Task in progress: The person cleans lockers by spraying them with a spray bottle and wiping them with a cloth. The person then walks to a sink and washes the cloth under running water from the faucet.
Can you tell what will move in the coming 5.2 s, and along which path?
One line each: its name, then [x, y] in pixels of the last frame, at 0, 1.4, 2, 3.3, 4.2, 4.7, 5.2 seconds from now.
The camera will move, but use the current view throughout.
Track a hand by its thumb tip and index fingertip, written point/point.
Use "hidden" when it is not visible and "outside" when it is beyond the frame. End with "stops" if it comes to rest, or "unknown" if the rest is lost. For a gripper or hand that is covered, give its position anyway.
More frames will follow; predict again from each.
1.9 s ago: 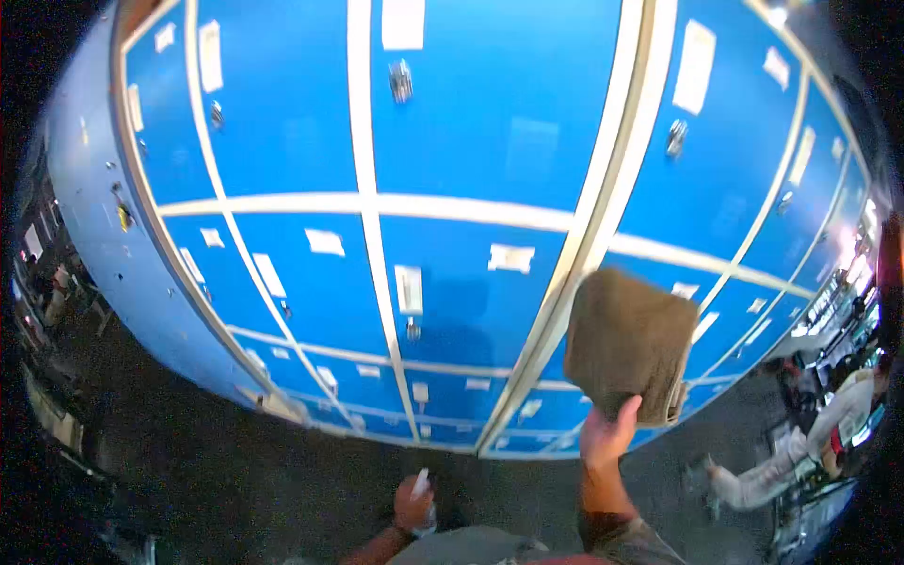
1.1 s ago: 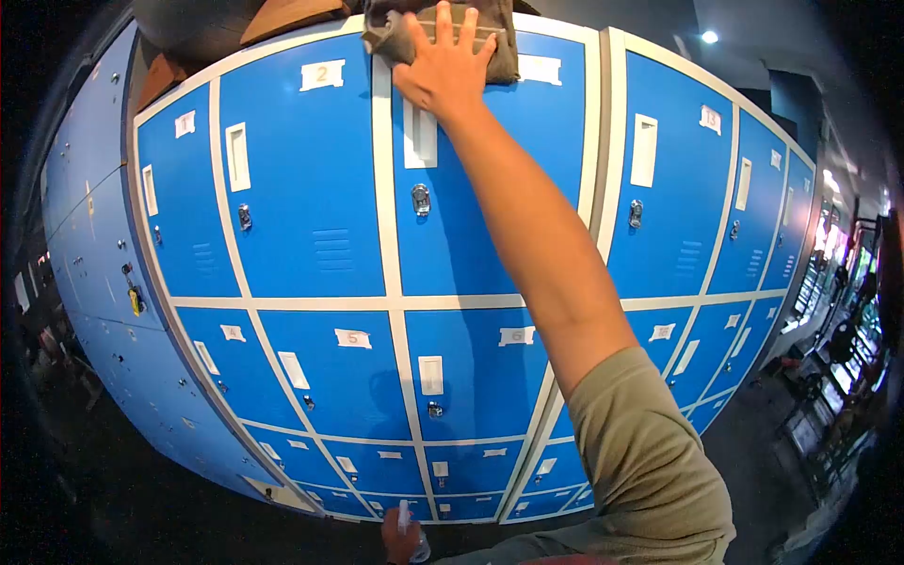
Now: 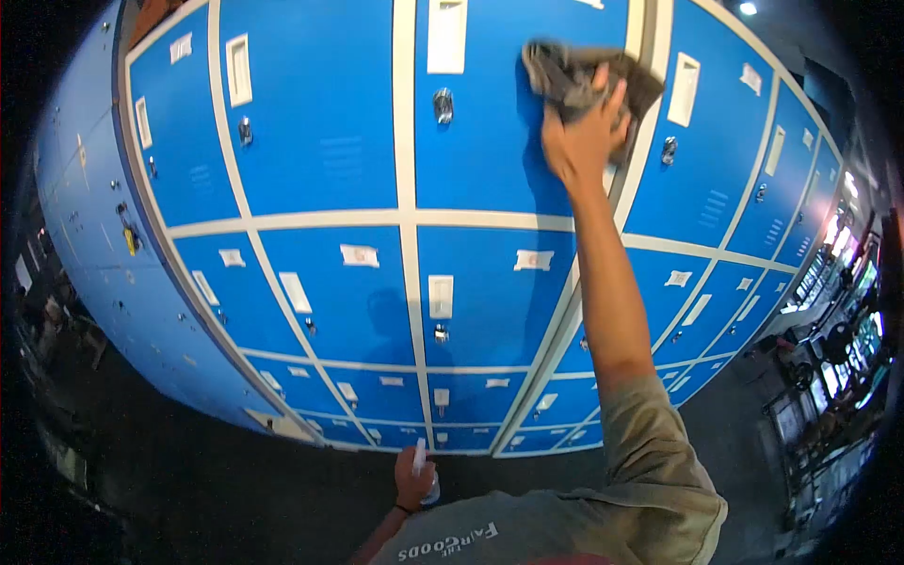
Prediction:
olive gray cloth: [593, 85] [430, 5] [439, 237] [561, 217] [522, 316] [524, 326] [502, 356]
clear spray bottle: [425, 475] [420, 487] [381, 473] [369, 483] [425, 515] [430, 487] [439, 488]
left hand: [431, 465]/[426, 456] [424, 476]/[416, 469] [387, 465]/[381, 455] [373, 471]/[369, 462] [424, 509]/[419, 501] [432, 481]/[430, 475] [442, 481]/[441, 476]
right hand: [547, 109]/[593, 69] [395, 28]/outside [435, 272]/[425, 228] [522, 236]/[549, 198] [493, 335]/[506, 305] [493, 332]/[506, 313] [480, 360]/[494, 348]

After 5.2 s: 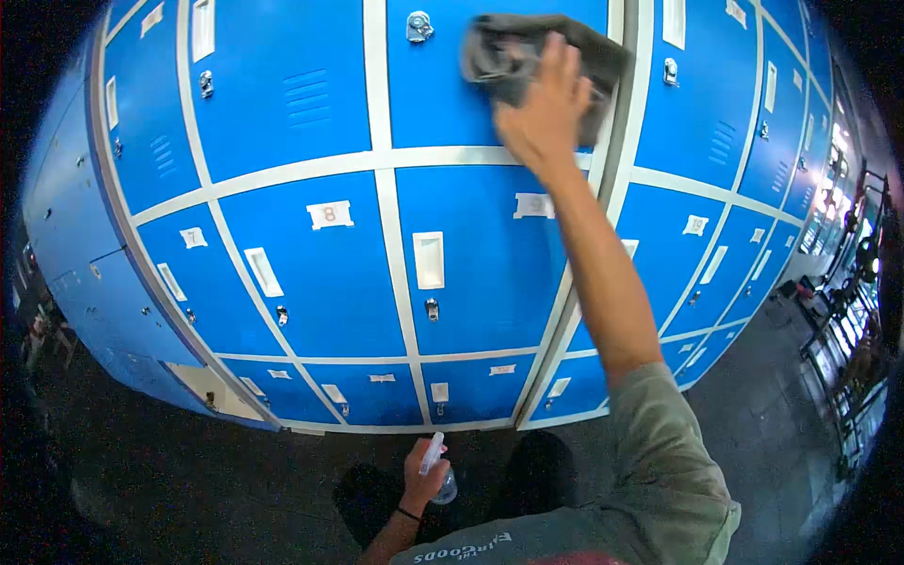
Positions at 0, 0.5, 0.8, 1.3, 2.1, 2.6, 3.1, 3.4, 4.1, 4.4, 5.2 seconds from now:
olive gray cloth: [545, 68] [577, 90] [390, 202] [456, 267] [495, 287] [471, 349] [504, 405] [488, 415] [536, 367] [583, 328] [787, 329]
clear spray bottle: [441, 473] [435, 487] [437, 484] [445, 488] [454, 491] [449, 496] [451, 503] [446, 509] [468, 502] [490, 453] hidden
left hand: [445, 459]/[443, 449] [439, 477]/[437, 466] [439, 474]/[436, 462] [450, 481]/[447, 467] [459, 486]/[454, 469] [452, 492]/[443, 477] [443, 500]/[438, 489] [443, 508]/[438, 497] [467, 493]/[463, 481] [504, 442]/[495, 420] unknown
right hand: [502, 100]/[527, 43] [527, 117]/[578, 67] [396, 251]/[370, 194] [442, 302]/[441, 252] [469, 316]/[472, 284] [443, 374]/[448, 349] [486, 396]/[480, 391] [499, 397]/[485, 385] [517, 363]/[518, 365] [588, 324]/[581, 329] [794, 314]/[779, 315]

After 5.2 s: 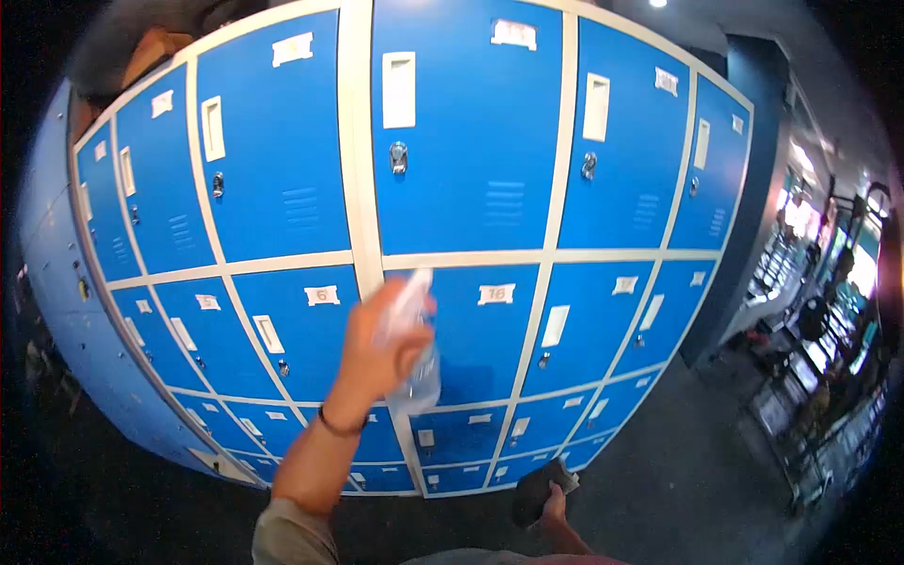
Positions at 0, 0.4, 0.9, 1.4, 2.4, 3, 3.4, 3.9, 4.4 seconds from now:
olive gray cloth: [542, 492] [620, 459] [597, 486] [581, 520] [590, 443] [463, 152] [392, 2] [539, 70] [507, 97]
clear spray bottle: [412, 356] [413, 112] [430, 318] [448, 459] [428, 553] [394, 546] [380, 532] [383, 537] [402, 528]
left hand: [425, 326]/[424, 293] [430, 47]/[428, 45] [442, 261]/[432, 256] [453, 436]/[443, 430] [434, 534]/[422, 523] [390, 534]/[385, 532] [391, 530]/[380, 527] [387, 528]/[381, 525] [408, 524]/[400, 519]
right hand: [551, 484]/[544, 479] [635, 452]/[620, 445] [614, 471]/[599, 467] [599, 510]/[589, 508] [612, 446]/[606, 437] [408, 181]/[427, 134] [359, 36]/outside [487, 88]/[518, 44] [464, 127]/[472, 74]

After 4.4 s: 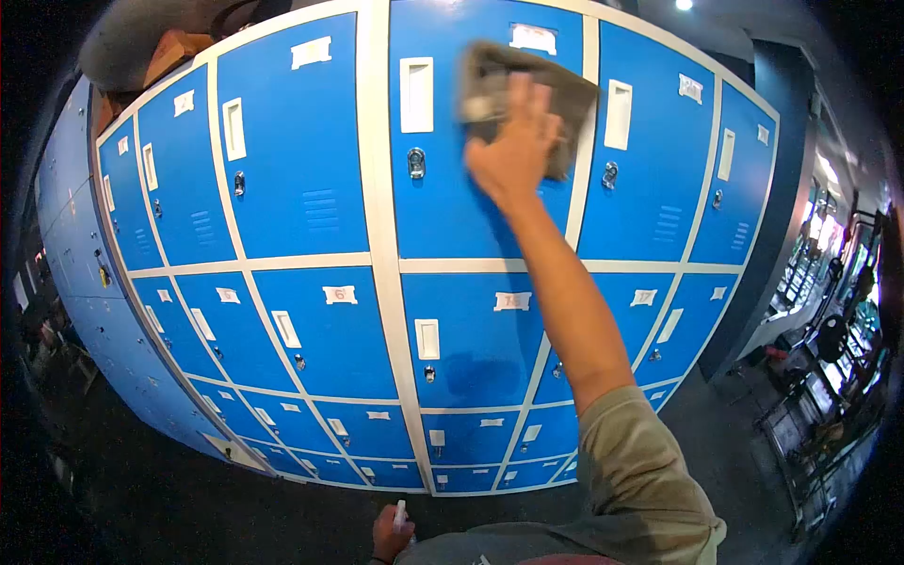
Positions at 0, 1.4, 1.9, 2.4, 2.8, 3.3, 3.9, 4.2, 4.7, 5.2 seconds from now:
olive gray cloth: [525, 105] [507, 138] [495, 203] [578, 103] [517, 229] [421, 306] [549, 274] [435, 324] [478, 360] [467, 391]
clear spray bottle: [404, 525] [405, 518] [404, 524] [397, 532] [404, 529] [403, 540] [398, 553] [408, 546] [412, 563] [408, 557]
left hand: [410, 522]/[403, 517] [410, 509]/[402, 500] [406, 517]/[399, 511] [403, 524]/[395, 517] [406, 522]/[399, 515] [401, 530]/[396, 522] [402, 549]/[396, 540] [412, 542]/[407, 533] [413, 555]/[410, 548] [410, 550]/[407, 539]
right hand: [482, 135]/[489, 80] [515, 90]/[513, 68] [549, 162]/[552, 158] [532, 134]/[556, 100] [492, 252]/[502, 205] [412, 341]/[404, 299] [502, 295]/[537, 265] [423, 364]/[415, 321] [457, 389]/[459, 360] [450, 412]/[453, 389]

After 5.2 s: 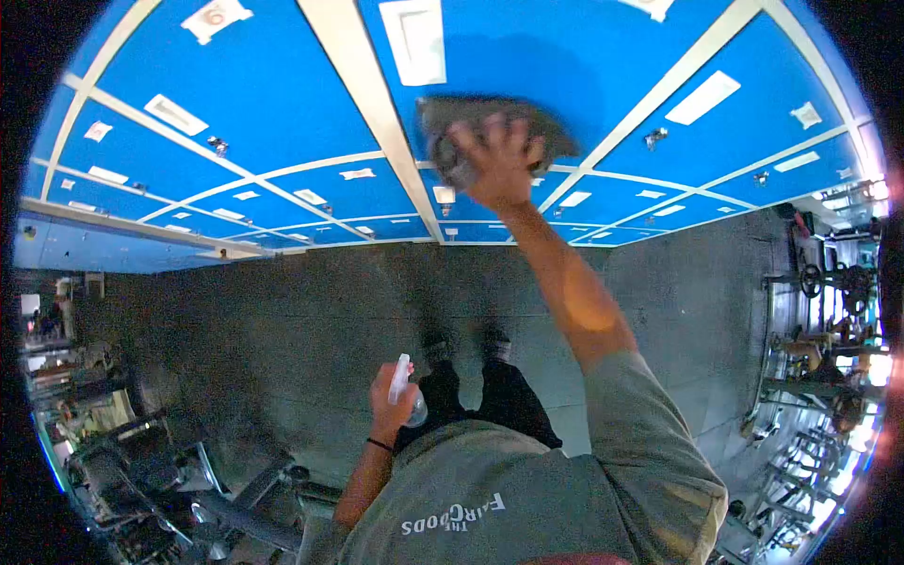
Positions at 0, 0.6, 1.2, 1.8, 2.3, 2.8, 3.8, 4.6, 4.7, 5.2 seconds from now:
olive gray cloth: [494, 137] [451, 175] [453, 199] [540, 208] [513, 213] [476, 238] [476, 242] [548, 304] [571, 333] [634, 346]
clear spray bottle: [410, 395] [435, 326] [451, 312] [447, 320] [433, 332] [442, 331] [442, 328] [442, 333] [445, 343] hidden
left hand: [412, 384]/[408, 367] [437, 317]/[436, 305] [450, 305]/[448, 296] [447, 314]/[445, 305] [430, 326]/[428, 317] [436, 328]/[435, 318] [438, 324]/[437, 315] [446, 323]/[447, 308] [450, 328]/[451, 310] unknown
right hand: [464, 170]/[470, 134] [456, 200]/[436, 173] [447, 211]/[432, 202] [499, 205]/[527, 195] [478, 218]/[501, 204] [471, 235]/[470, 226] [495, 228]/[485, 216] [596, 301]/[584, 263] [615, 328]/[603, 291] [662, 339]/[647, 326]

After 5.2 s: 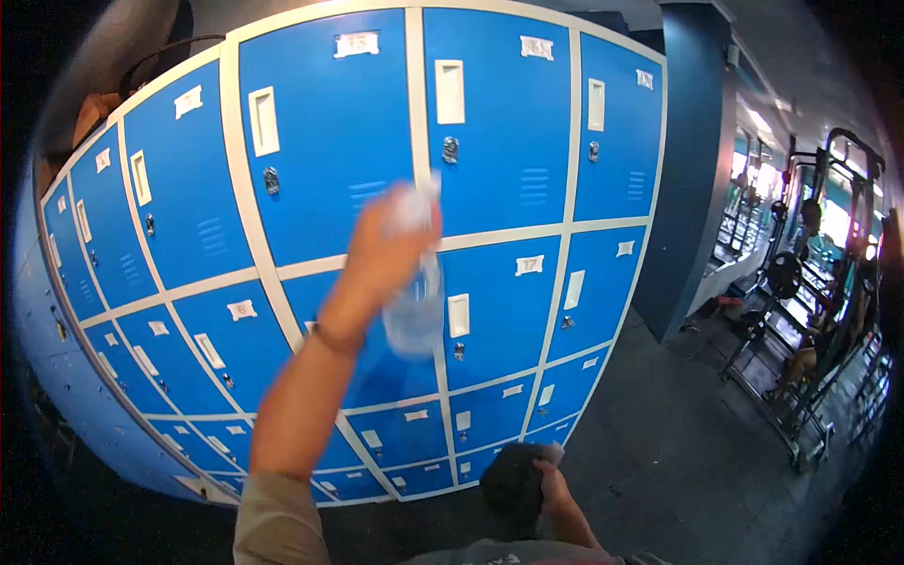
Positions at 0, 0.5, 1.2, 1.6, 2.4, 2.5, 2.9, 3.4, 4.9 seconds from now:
olive gray cloth: [517, 480] [632, 428] [602, 446] [626, 450] [626, 492] [626, 483] [619, 351] [545, 133] [535, 99]
clear spray bottle: [414, 285] [514, 165] [520, 376] [498, 429] [497, 504] [504, 507] [517, 519] [463, 531] [466, 494]
left hand: [436, 228]/[437, 202] [530, 115]/[530, 115] [517, 344]/[513, 344] [499, 406]/[493, 406] [494, 484]/[486, 484] [503, 489]/[494, 487] [523, 513]/[508, 500] [452, 513]/[445, 513] [466, 484]/[458, 478]
right hand: [534, 464]/[523, 464] [633, 408]/[624, 410] [607, 427]/[598, 432] [632, 433]/[626, 440] [634, 479]/[632, 487] [634, 468]/[631, 476] [644, 345]/[627, 342] [510, 163]/[528, 121] [514, 125]/[534, 84]

